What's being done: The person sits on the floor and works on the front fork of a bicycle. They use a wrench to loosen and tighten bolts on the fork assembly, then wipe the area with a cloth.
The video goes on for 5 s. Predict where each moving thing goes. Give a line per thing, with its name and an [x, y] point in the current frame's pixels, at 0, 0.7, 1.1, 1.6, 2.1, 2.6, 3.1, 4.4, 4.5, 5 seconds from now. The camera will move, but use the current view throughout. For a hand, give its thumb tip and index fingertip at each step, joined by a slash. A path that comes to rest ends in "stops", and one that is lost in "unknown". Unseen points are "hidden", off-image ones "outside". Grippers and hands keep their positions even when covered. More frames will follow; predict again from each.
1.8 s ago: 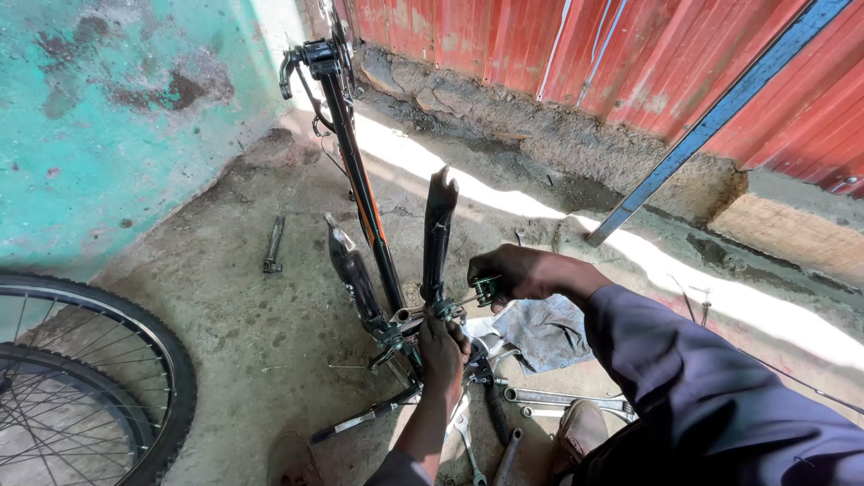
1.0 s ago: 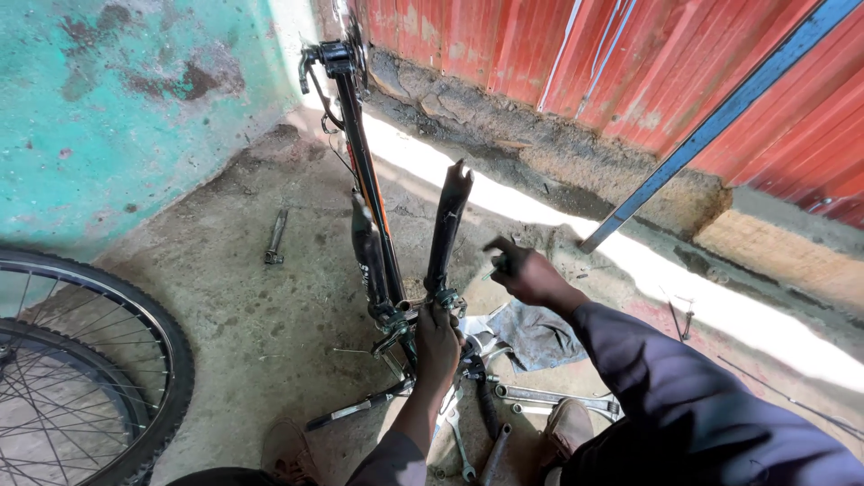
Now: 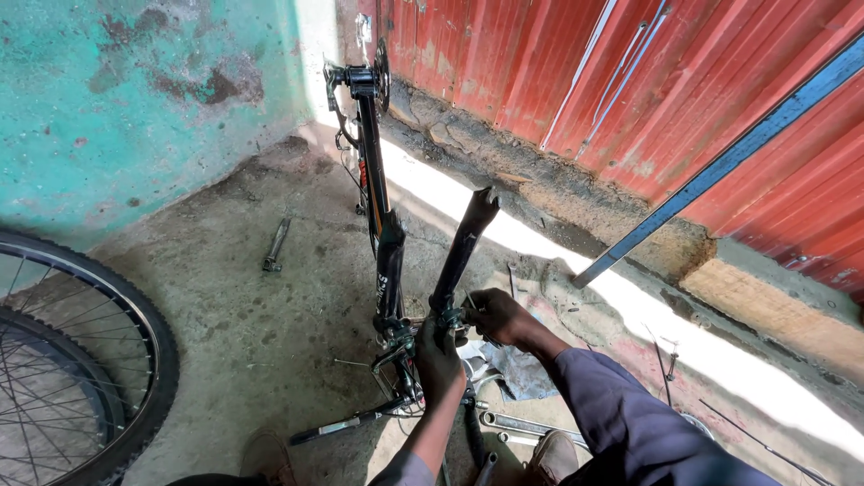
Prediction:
folding hex key multi-tool: [478, 319] [486, 324] [502, 322] [485, 305] [481, 306] [489, 304] [488, 306] [479, 370] [464, 386] [391, 405]
left hand: [447, 337]/[445, 315] [455, 326]/[450, 324] [453, 332]/[450, 321] [448, 331]/[448, 317] [448, 334]/[442, 317] [453, 331]/[449, 311] [452, 333]/[446, 319] [352, 373]/[352, 397] [363, 381]/[361, 371] [368, 366]/[384, 384]
right hand: [466, 312]/[471, 325] [474, 310]/[476, 314] [501, 321]/[498, 324] [480, 307]/[489, 316] [475, 304]/[487, 314] [482, 291]/[483, 296] [467, 274]/[481, 300] [478, 329]/[478, 347] [456, 357]/[457, 371] [386, 413]/[376, 395]

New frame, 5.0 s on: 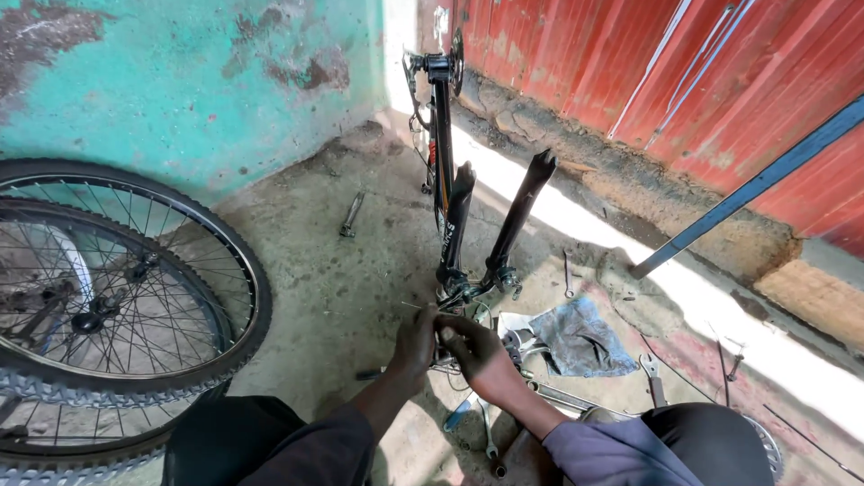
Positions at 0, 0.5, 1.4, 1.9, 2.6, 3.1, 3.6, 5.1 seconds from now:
folding hex key multi-tool: [447, 337] [423, 317] [430, 293] [430, 292] [436, 298] [437, 300] [437, 299] [428, 307]
left hand: [428, 309]/[441, 326] [432, 278]/[436, 279] [438, 290]/[431, 297] [441, 289]/[432, 297] [445, 295]/[431, 293] [449, 294]/[437, 298] [447, 289]/[435, 305] [440, 281]/[443, 299]
right hand: [445, 333]/[436, 324] [454, 325]/[455, 323] [454, 332]/[464, 331] [455, 353]/[474, 349] [472, 305]/[465, 306] [474, 300]/[466, 303] [473, 302]/[469, 303] [471, 306]/[469, 295]

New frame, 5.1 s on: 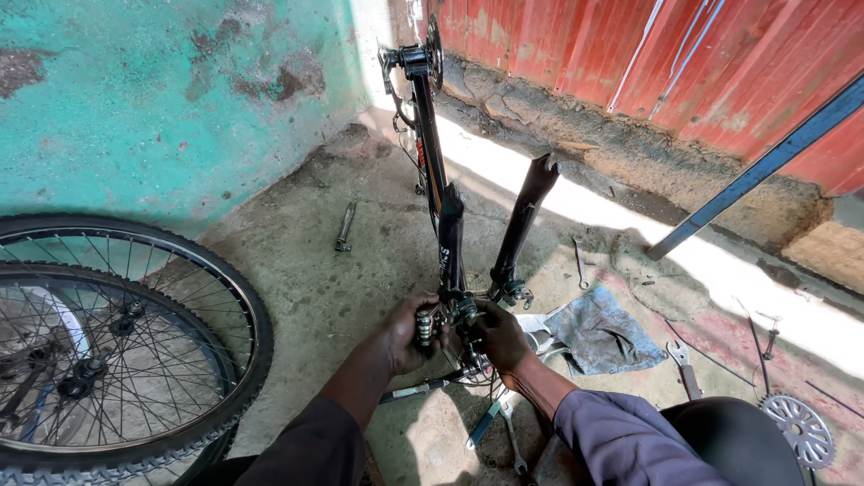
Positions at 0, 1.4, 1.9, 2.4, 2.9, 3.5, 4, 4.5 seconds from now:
folding hex key multi-tool: [424, 328] [419, 309] [427, 310] [411, 309] [409, 312] [410, 312] [411, 313] [437, 338]
left hand: [434, 297]/[439, 317] [420, 300]/[432, 309] [411, 285]/[437, 310] [409, 312]/[425, 314] [381, 304]/[425, 303] [393, 304]/[423, 317] [393, 300]/[423, 314] [434, 306]/[433, 325]

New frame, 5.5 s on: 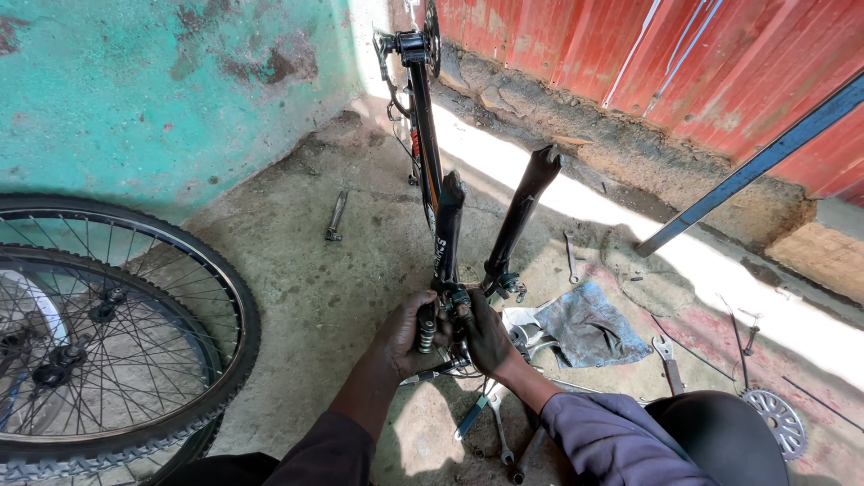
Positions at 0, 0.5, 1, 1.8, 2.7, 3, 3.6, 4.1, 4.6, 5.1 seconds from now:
folding hex key multi-tool: [425, 328] [421, 345] [422, 341] [437, 312] [435, 315] [495, 371] [516, 366] [476, 358] stops
left hand: [435, 290]/[434, 310] [442, 312]/[443, 313] [437, 305]/[437, 317] [440, 306]/[439, 304] [448, 308]/[438, 323] [483, 325]/[489, 363] [439, 324]/[435, 305] [450, 284]/[452, 307] [454, 287]/[450, 291] [467, 296]/[458, 296]
right hand: [451, 303]/[445, 299] [459, 301]/[451, 299] [453, 303]/[450, 304] [448, 315]/[455, 300] [459, 324]/[471, 329] [486, 371]/[491, 336] [517, 341]/[514, 345] [484, 321]/[473, 329] stops

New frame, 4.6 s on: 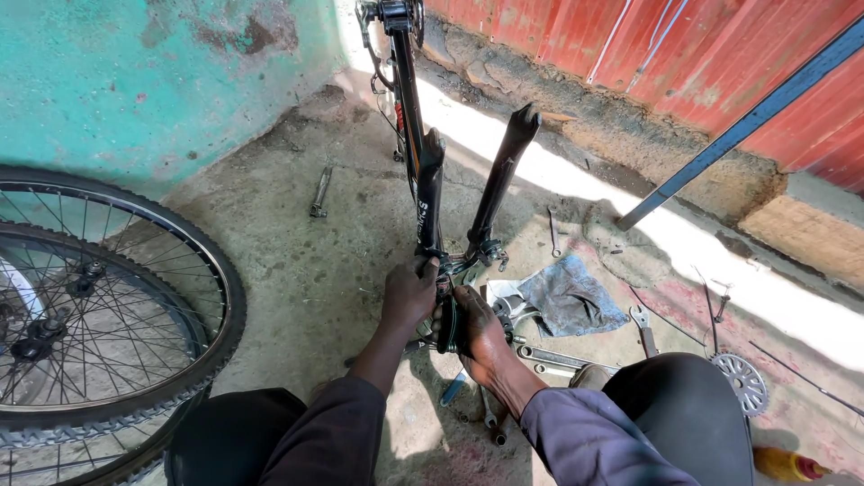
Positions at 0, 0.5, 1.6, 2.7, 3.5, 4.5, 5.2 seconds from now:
folding hex key multi-tool: [450, 323] [452, 323] [447, 319] [424, 321] [455, 313] [467, 327] [469, 319]
left hand: [432, 258]/[429, 263] [445, 266]/[437, 268] [442, 276]/[411, 233] [439, 259]/[428, 238] [431, 249]/[397, 234] [457, 291]/[464, 294] [461, 297]/[466, 323]
right hand: [459, 289]/[449, 299] [462, 286]/[452, 296] [459, 287]/[447, 295] [441, 293]/[435, 289] [454, 331]/[458, 305] [486, 340]/[483, 329] [485, 323]/[486, 311]

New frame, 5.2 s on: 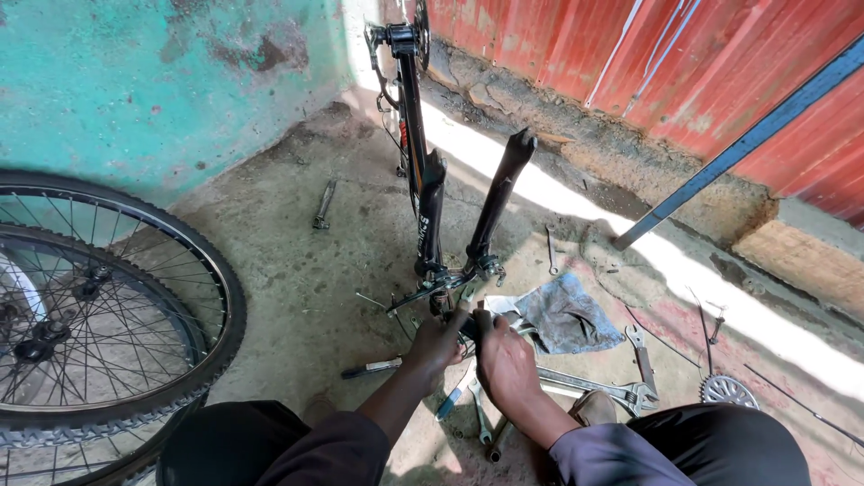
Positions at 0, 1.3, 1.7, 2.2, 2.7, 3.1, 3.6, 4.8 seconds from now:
left hand: [464, 307]/[468, 332] [464, 316]/[465, 324] [455, 313]/[459, 311] [452, 301]/[459, 308] [445, 294]/[454, 322] [474, 305]/[469, 331] [454, 313]/[465, 303] [456, 296]/[464, 317]
right hand: [487, 332]/[488, 321] [453, 376]/[486, 327] [471, 343]/[475, 393] [470, 337]/[447, 353] [471, 332]/[452, 344] [482, 357]/[481, 313] [488, 318]/[456, 343] [469, 348]/[475, 335]

